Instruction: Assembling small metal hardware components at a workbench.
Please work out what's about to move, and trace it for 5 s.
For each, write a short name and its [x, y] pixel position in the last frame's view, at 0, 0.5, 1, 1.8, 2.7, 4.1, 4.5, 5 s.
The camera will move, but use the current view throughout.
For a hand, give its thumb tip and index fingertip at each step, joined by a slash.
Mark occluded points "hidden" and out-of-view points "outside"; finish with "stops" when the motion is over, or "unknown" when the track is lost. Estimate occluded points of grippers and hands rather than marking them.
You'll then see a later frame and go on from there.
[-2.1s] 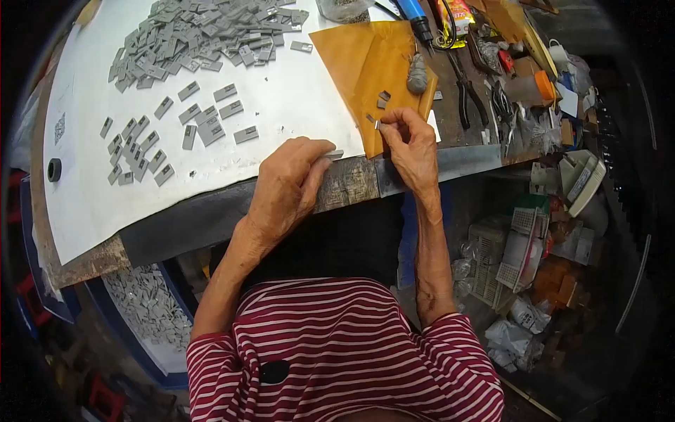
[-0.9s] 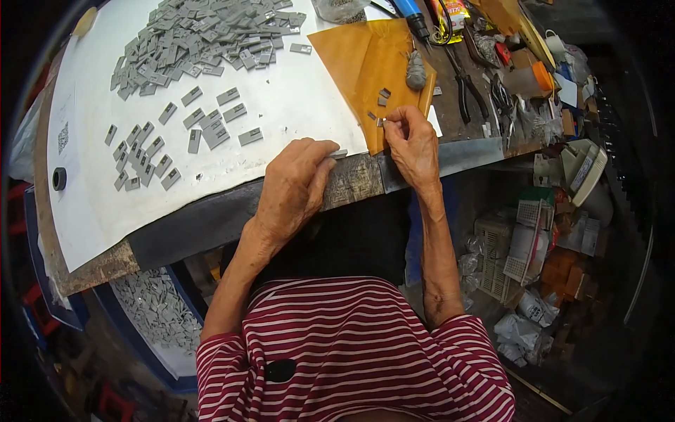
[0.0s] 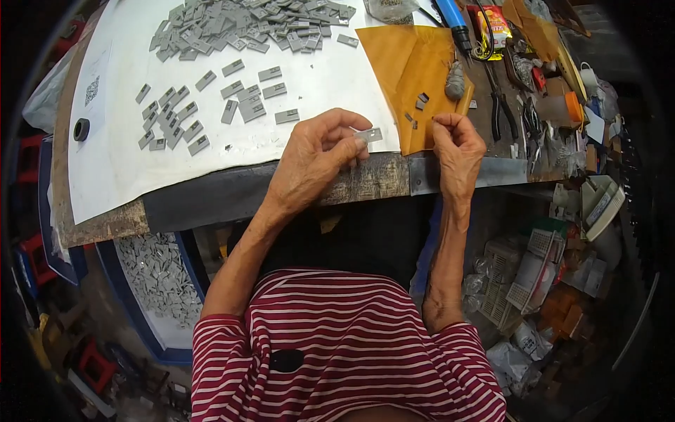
grey slotted rectangular plate: [368, 135] [371, 136] [374, 143] [378, 152] [382, 151] stops
tiny shiny metal strip: [433, 119] [394, 131] [383, 137] hidden hidden hidden hidden [385, 144]
left hand: [362, 140]/[368, 132] [368, 138]/[374, 132] [369, 145]/[375, 136] [371, 147]/[377, 148] [374, 148]/[382, 151] [376, 148]/[383, 143] stops
right hand: [436, 125]/[436, 120] [399, 134]/[397, 130] [386, 143]/[388, 133] [384, 151]/[389, 140] [387, 148]/[390, 137] [390, 144]/[392, 143] [391, 142]/[389, 142] [396, 140]/[387, 137]

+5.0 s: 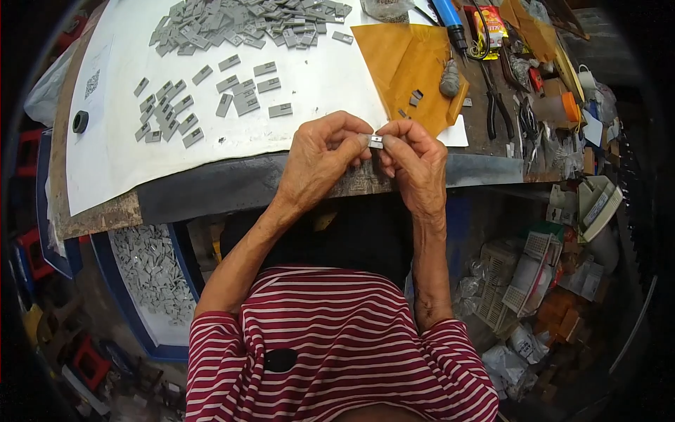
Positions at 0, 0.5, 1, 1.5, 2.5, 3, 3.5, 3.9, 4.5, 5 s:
grey slotted rectangular plate: [374, 141] [372, 143] [322, 133] [254, 128] [255, 128] [256, 128] [254, 127] stops
left hand: [363, 139]/[371, 135] [368, 154]/[370, 135] [316, 142]/[317, 124] [251, 138]/[248, 122] [250, 139]/[249, 123] [253, 137]/[250, 123] [253, 135]/[251, 121] [253, 135]/[249, 120] [244, 135]/[242, 123] [244, 136]/[242, 122]
right hand: [388, 135]/[379, 132] [389, 137]/[384, 133] [371, 133]/[363, 129] [427, 126]/[424, 124] [415, 125]/[417, 124] [420, 123]/[422, 123] stops

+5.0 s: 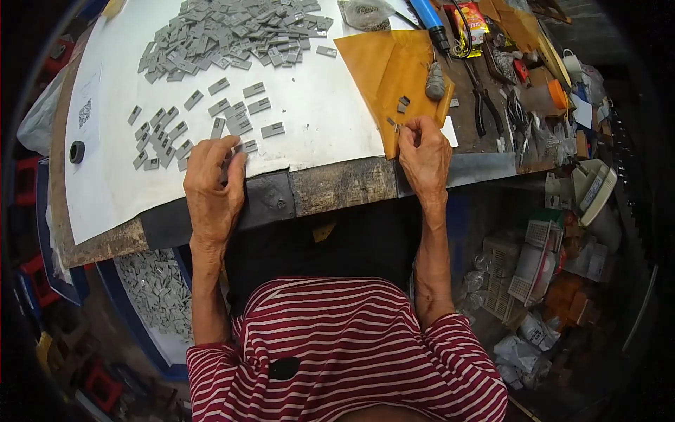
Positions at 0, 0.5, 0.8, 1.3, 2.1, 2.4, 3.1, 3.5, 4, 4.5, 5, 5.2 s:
grey slotted rectangular plate: [327, 51] [327, 51] [327, 51] [327, 51] [327, 51] [334, 57] [348, 71] [357, 81] [368, 157] [369, 164] stops
tiny shiny metal strip: [398, 128] [397, 127] [382, 131] [366, 142] [374, 128] [384, 134] [401, 145] [397, 146] [381, 155] [375, 160] stops
left hand: [239, 157]/[236, 143] [239, 155]/[243, 139] [341, 138]/[341, 135] [361, 134]/[358, 147] [366, 130]/[362, 130] [336, 63]/[337, 59] [324, 58]/[329, 52] [356, 81]/[354, 72] [361, 149]/[367, 147] [359, 156]/[364, 153] [361, 160]/[366, 160] [362, 160]/[368, 160]
right hand: [408, 131]/[412, 129] [408, 130]/[413, 128] [391, 138]/[397, 135] [375, 146]/[379, 141] [375, 134]/[375, 137] [400, 135]/[400, 138] [401, 147]/[403, 150] [400, 149]/[402, 152] [383, 157]/[384, 161] [378, 164]/[380, 168] [376, 165]/[376, 166] [375, 166]/[374, 165]

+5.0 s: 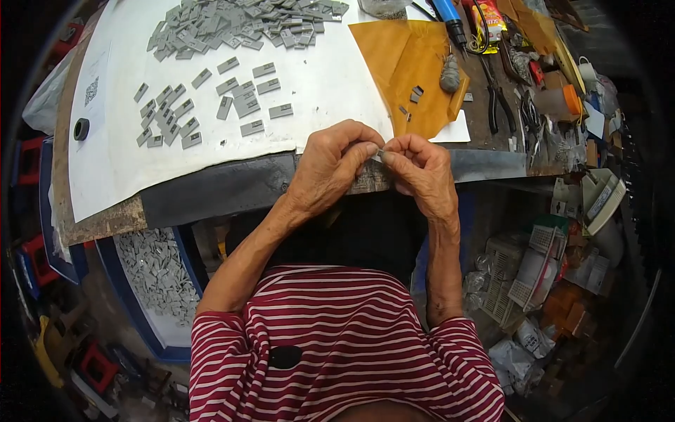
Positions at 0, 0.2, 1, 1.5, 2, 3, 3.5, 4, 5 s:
grey slotted rectangular plate: [378, 155] [377, 155] [378, 149] [380, 143] [361, 125] [253, 58] [250, 58] hidden hidden
left hand: [371, 147]/[376, 147] [372, 146]/[378, 148] [371, 157]/[374, 141] [372, 151]/[376, 134] [355, 131]/[357, 115] [254, 65]/[250, 59] [246, 66]/[244, 57] [283, 44]/[289, 30] [282, 48]/[290, 37]
right hand: [386, 153]/[386, 155] [386, 154]/[384, 154] [392, 145]/[385, 142] [392, 139]/[385, 137] [404, 134]/[392, 129] [414, 147]/[404, 142] [426, 144]/[417, 139] [425, 136]/[420, 131] [416, 138]/[414, 135]

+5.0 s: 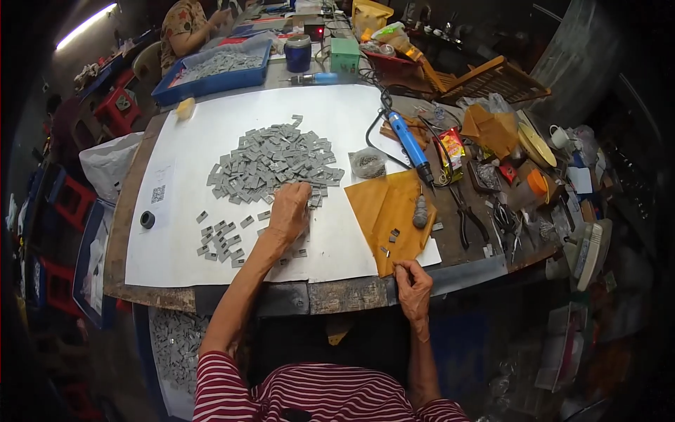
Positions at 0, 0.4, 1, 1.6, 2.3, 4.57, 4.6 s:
left hand: [301, 205]/[306, 197] [332, 211]/[332, 206] [355, 260]/[355, 255] [353, 271]/[356, 262] stops

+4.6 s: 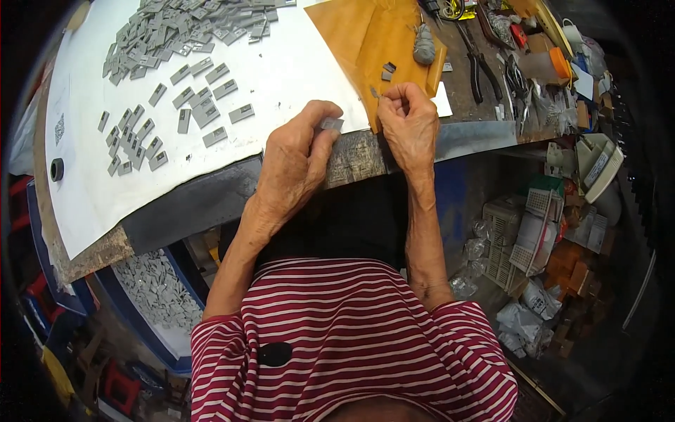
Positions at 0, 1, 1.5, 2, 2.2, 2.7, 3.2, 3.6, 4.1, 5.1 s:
grey slotted rectangular plate: [331, 124] [324, 120] [333, 115] [338, 123] [336, 122] [331, 117] [342, 127] [343, 132] [340, 133] [340, 123]
tiny shiny metal strip: [379, 98] [408, 97] [388, 100] [343, 117] [344, 117] [347, 117] hidden hidden hidden [345, 123]
left hand: [332, 131]/[335, 115] [329, 129]/[328, 110] [331, 125]/[336, 104] [333, 126]/[346, 112] [331, 125]/[347, 107] [328, 123]/[335, 107] [330, 125]/[338, 119] [332, 127]/[339, 125] [330, 128]/[340, 125] [332, 132]/[333, 116]
right hand: [386, 103]/[388, 100] [409, 99]/[407, 92] [396, 101]/[389, 93] [359, 118]/[352, 110] [352, 120]/[346, 111] [357, 123]/[353, 111] [359, 126]/[354, 117] [354, 130]/[351, 119] [352, 131]/[348, 124] [357, 115]/[345, 111]

